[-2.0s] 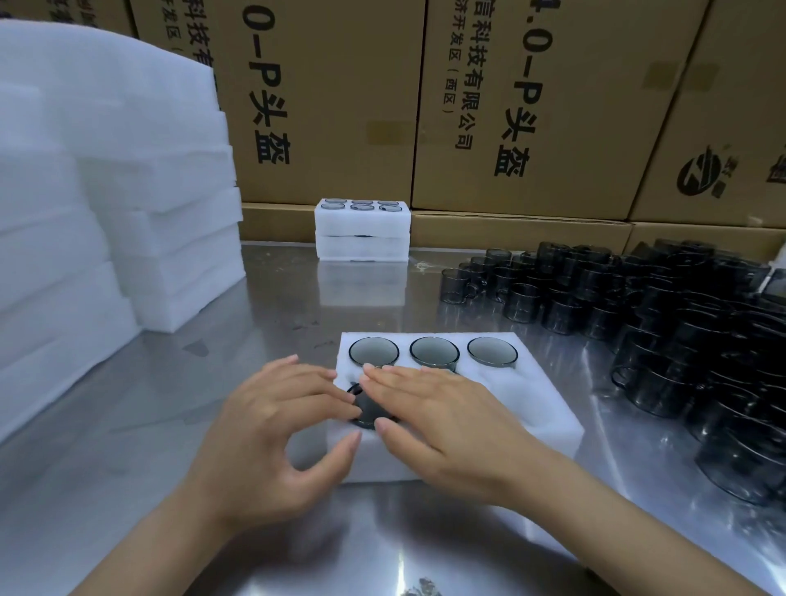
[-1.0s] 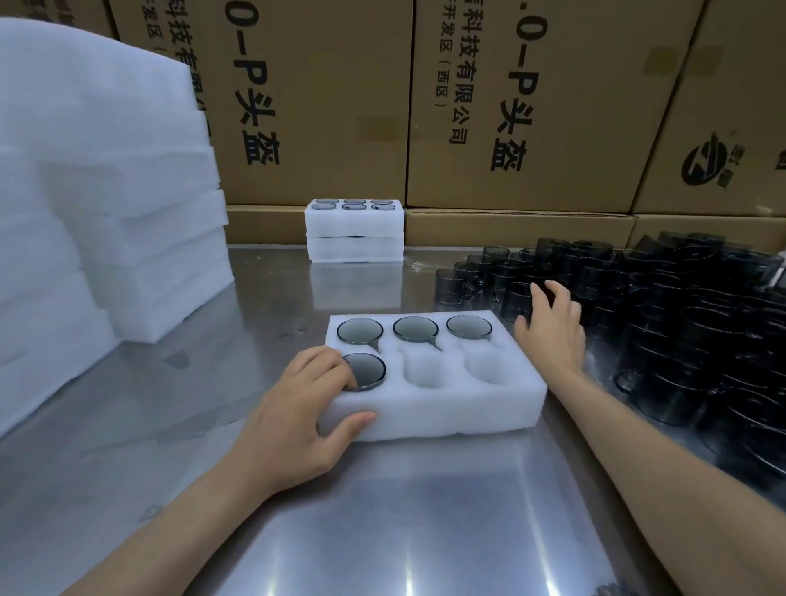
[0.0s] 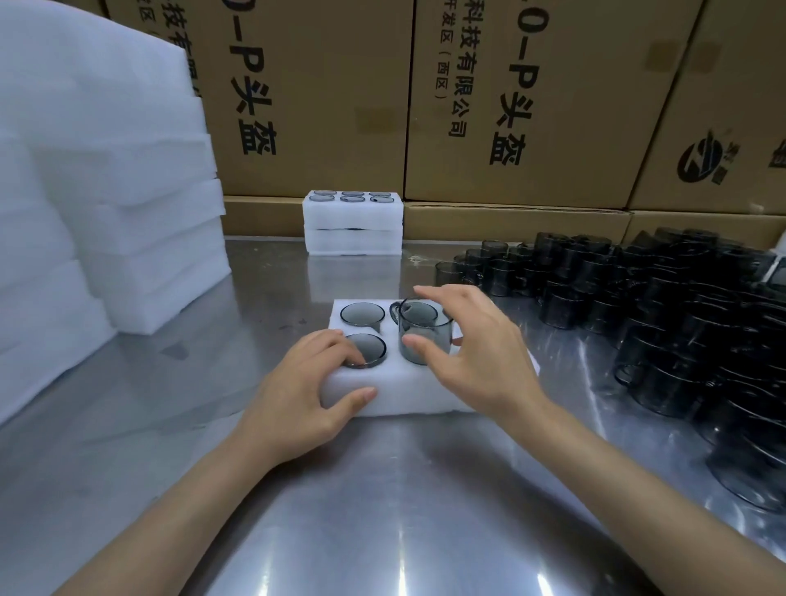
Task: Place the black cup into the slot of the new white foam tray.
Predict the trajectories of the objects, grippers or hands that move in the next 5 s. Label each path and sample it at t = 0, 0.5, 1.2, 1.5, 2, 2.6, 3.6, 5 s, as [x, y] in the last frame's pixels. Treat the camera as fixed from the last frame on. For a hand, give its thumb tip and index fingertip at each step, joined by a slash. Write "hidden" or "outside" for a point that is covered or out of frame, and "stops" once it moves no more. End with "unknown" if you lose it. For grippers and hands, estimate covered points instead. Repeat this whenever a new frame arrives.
black glass cup: [425, 332] [429, 336] [419, 345] [426, 349] stops
black glass cup: hidden hidden hidden hidden [593, 251] [590, 252] [486, 336] [486, 347]
left hand: [374, 385]/[363, 367] [377, 385]/[373, 340] [417, 411]/[418, 360] [406, 410]/[414, 354] [401, 404]/[422, 368] [398, 404]/[421, 364] [397, 413]/[422, 365] [402, 374]/[369, 311]
right hand: [408, 337]/[415, 286] [418, 340]/[421, 289] [417, 367]/[407, 328] [509, 298]/[478, 281] [547, 297]/[559, 269] [571, 275]/[587, 266] [492, 341]/[508, 352] [505, 340]/[487, 339]

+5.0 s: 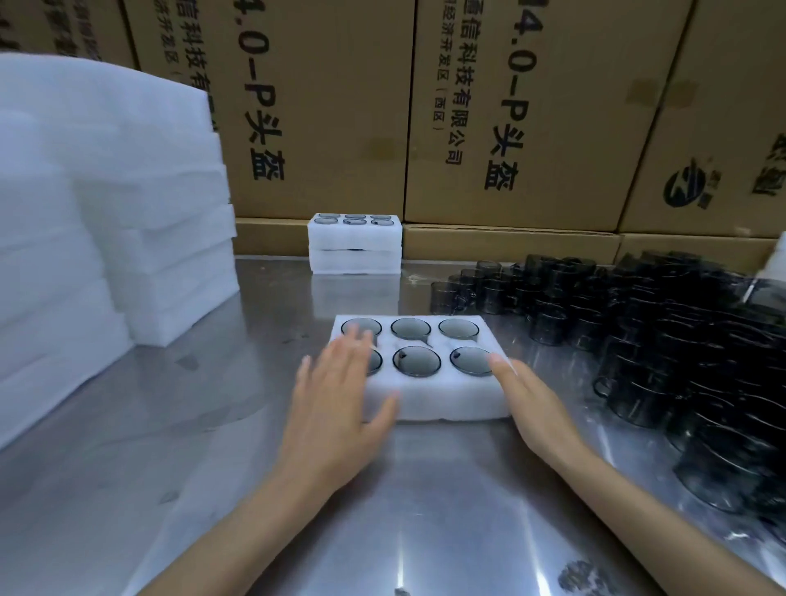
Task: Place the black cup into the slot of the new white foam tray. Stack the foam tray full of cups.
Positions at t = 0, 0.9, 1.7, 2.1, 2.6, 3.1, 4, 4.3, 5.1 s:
white foam tray: [420, 366] [370, 277] [353, 203] stops
white foam tray: [25, 145] [25, 145] [25, 145] [25, 145] [25, 145] [25, 145] [25, 145] [25, 145] outside
black glass cup: [366, 361] [321, 277] [320, 189] [322, 190] [323, 193] [323, 193] hidden hidden hidden
black glass cup: [416, 361] [368, 272] [348, 190] [350, 190] [351, 193] [351, 193] hidden hidden hidden
black glass cup: [472, 360] [410, 265] [376, 190] [376, 190] [378, 193] [378, 193] hidden hidden hidden
left hand: [393, 383]/[366, 326] [320, 300]/[313, 277] [361, 313]/[345, 289] [345, 311]/[347, 303] [360, 335]/[367, 343] [357, 329]/[348, 302] [376, 421]/[380, 401] [245, 269]/[239, 245] [77, 173]/[72, 114]
right hand: [488, 354]/[473, 353] [371, 282]/[371, 290] [351, 190]/[355, 205] [357, 191]/[358, 211] [341, 214]/[343, 230] [339, 266]/[332, 277] [370, 368]/[368, 394] [378, 374]/[377, 403] [375, 375]/[373, 404]

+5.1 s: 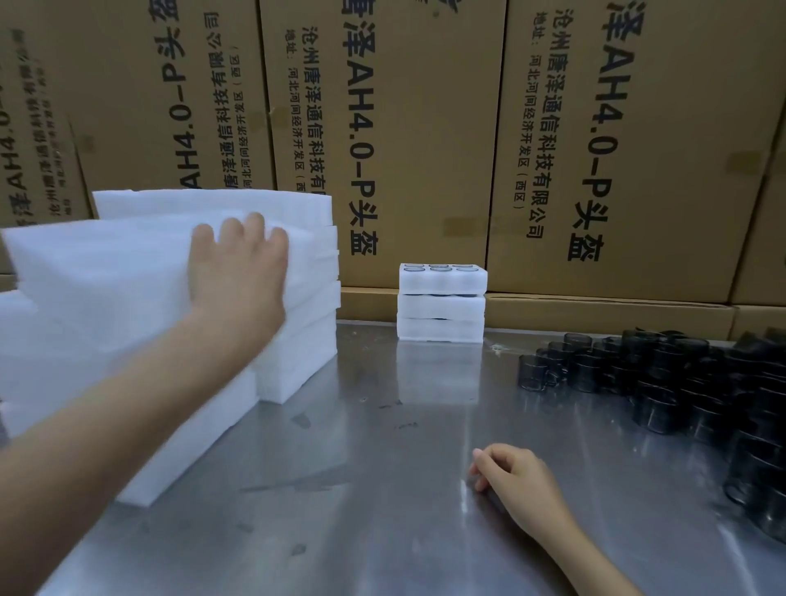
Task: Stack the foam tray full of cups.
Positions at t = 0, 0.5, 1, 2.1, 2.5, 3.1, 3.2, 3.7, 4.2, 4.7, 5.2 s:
white foam tray: [147, 276] [510, 490] [520, 506] [531, 485] [531, 485] [533, 491] [533, 489] [533, 476] [527, 465] stops
black glass cup: [533, 372] [533, 372] [533, 372] [533, 372] [529, 373] [549, 397] [553, 394] [506, 338] [461, 394] [459, 401] [457, 401]
left hand: [268, 277]/[271, 238] [556, 561]/[570, 527] [438, 421]/[432, 411] [446, 426]/[451, 403] [442, 428]/[451, 403] [442, 425]/[450, 403] [441, 425]/[450, 403] [437, 421]/[445, 394] [438, 403]/[450, 382] [441, 385]/[459, 389] [433, 387]/[450, 382]
right hand: [474, 450]/[473, 481] [576, 417]/[564, 420] [587, 410]/[572, 417] [545, 391]/[552, 379] [538, 392]/[543, 381] [549, 404]/[555, 416] [558, 402]/[561, 414] [517, 359]/[521, 365] [470, 414]/[481, 422] [468, 422]/[479, 432] [472, 407]/[465, 366]

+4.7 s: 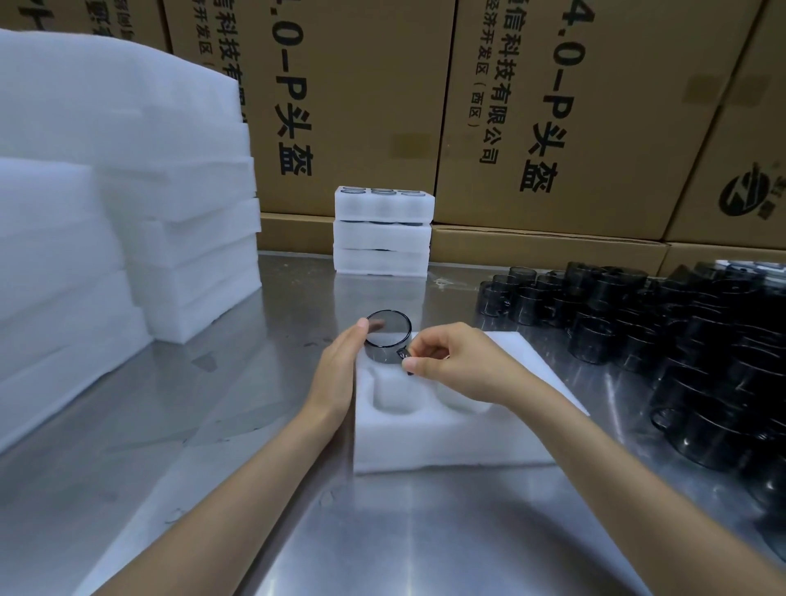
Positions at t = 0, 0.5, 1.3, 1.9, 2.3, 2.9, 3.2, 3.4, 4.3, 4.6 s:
black glass cup: [388, 335] [387, 336] [397, 344] [393, 353] stops
black glass cup: [592, 339] [592, 339] [592, 339] [592, 339] [586, 344] [469, 319] [452, 339] [449, 347] [448, 357] [450, 357]
left hand: [368, 317]/[391, 322] [360, 320]/[381, 314] [384, 357]/[410, 341] [378, 380]/[386, 324] [370, 384]/[385, 328] [370, 386]/[385, 328] [371, 384]/[386, 327] [371, 383]/[385, 328] [422, 401]/[453, 357] [425, 367]/[447, 344]
right hand: [397, 359]/[409, 369] [402, 342]/[397, 295] [400, 348]/[390, 352] [562, 343]/[574, 318] [546, 324]/[562, 359] [445, 310]/[464, 322] [429, 342]/[455, 351] [429, 348]/[453, 359] [453, 355]/[442, 329] [457, 337]/[449, 324]

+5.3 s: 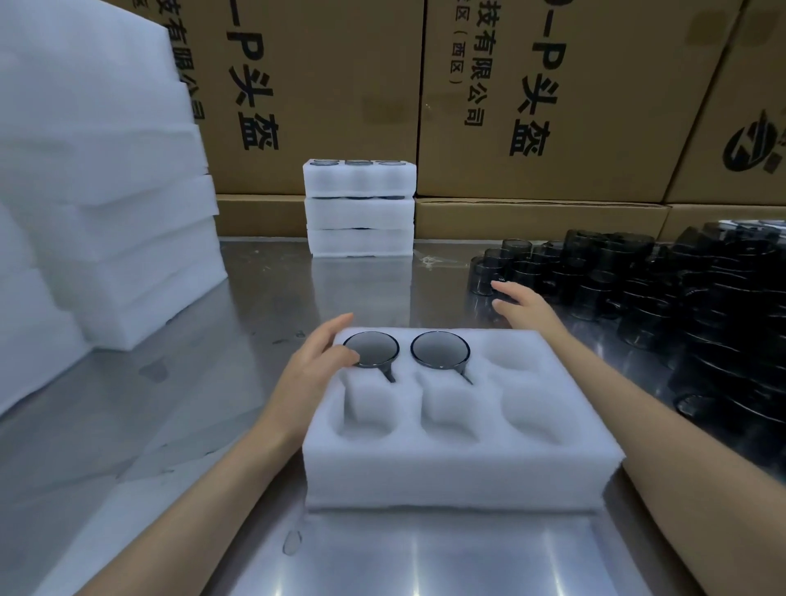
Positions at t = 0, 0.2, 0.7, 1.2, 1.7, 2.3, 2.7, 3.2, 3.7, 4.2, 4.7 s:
black glass cup: [485, 276] [483, 275] [520, 310] [560, 338] [568, 294] [513, 335] [513, 333] [510, 339] [512, 341] [513, 346] [510, 350]
left hand: [354, 355]/[362, 314] [354, 355]/[363, 315] [354, 353]/[357, 313] [352, 354]/[348, 320] [343, 351]/[347, 317] [356, 355]/[351, 318] [426, 346]/[426, 278] [499, 388]/[518, 323] [503, 395]/[521, 322] [506, 394]/[515, 323] [506, 398]/[512, 345]
right hand: [494, 299]/[490, 279] [490, 293]/[489, 275] [546, 302]/[539, 328] [533, 337]/[560, 306] [553, 301]/[584, 255] [508, 350]/[514, 297] [558, 304]/[528, 275] [523, 331]/[505, 296] [532, 332]/[509, 300] [530, 334]/[503, 313] [526, 350]/[499, 324]

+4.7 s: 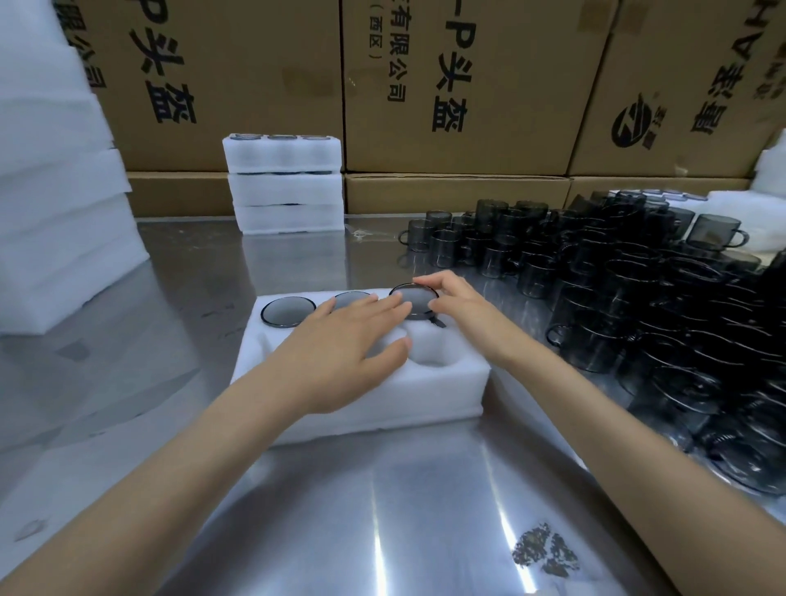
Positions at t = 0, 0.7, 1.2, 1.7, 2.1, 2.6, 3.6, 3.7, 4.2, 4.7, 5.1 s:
black glass cup: hidden hidden [592, 258] [558, 251] [311, 310] [274, 349] [273, 364] [274, 364] [282, 362] stops
black glass cup: hidden hidden hidden hidden hidden [534, 279] [534, 279] [534, 279] [534, 279] [534, 279] [525, 310]
left hand: [406, 337]/[415, 296] [402, 330]/[401, 317] [388, 347]/[393, 349] [298, 357]/[310, 343] [242, 331]/[257, 322] [240, 336]/[263, 327] [235, 341]/[248, 372] [240, 344]/[251, 374] [247, 350]/[267, 368] [271, 361]/[285, 378] [272, 361]/[286, 378]
right hand: [430, 301]/[409, 281] [453, 282]/[443, 272] [563, 297]/[574, 263] [542, 253]/[544, 219] [314, 324]/[296, 281] [287, 359]/[247, 324] [279, 374]/[284, 359] [275, 376]/[285, 364] [403, 268]/[396, 251] [500, 320]/[522, 298] [506, 328]/[507, 304]

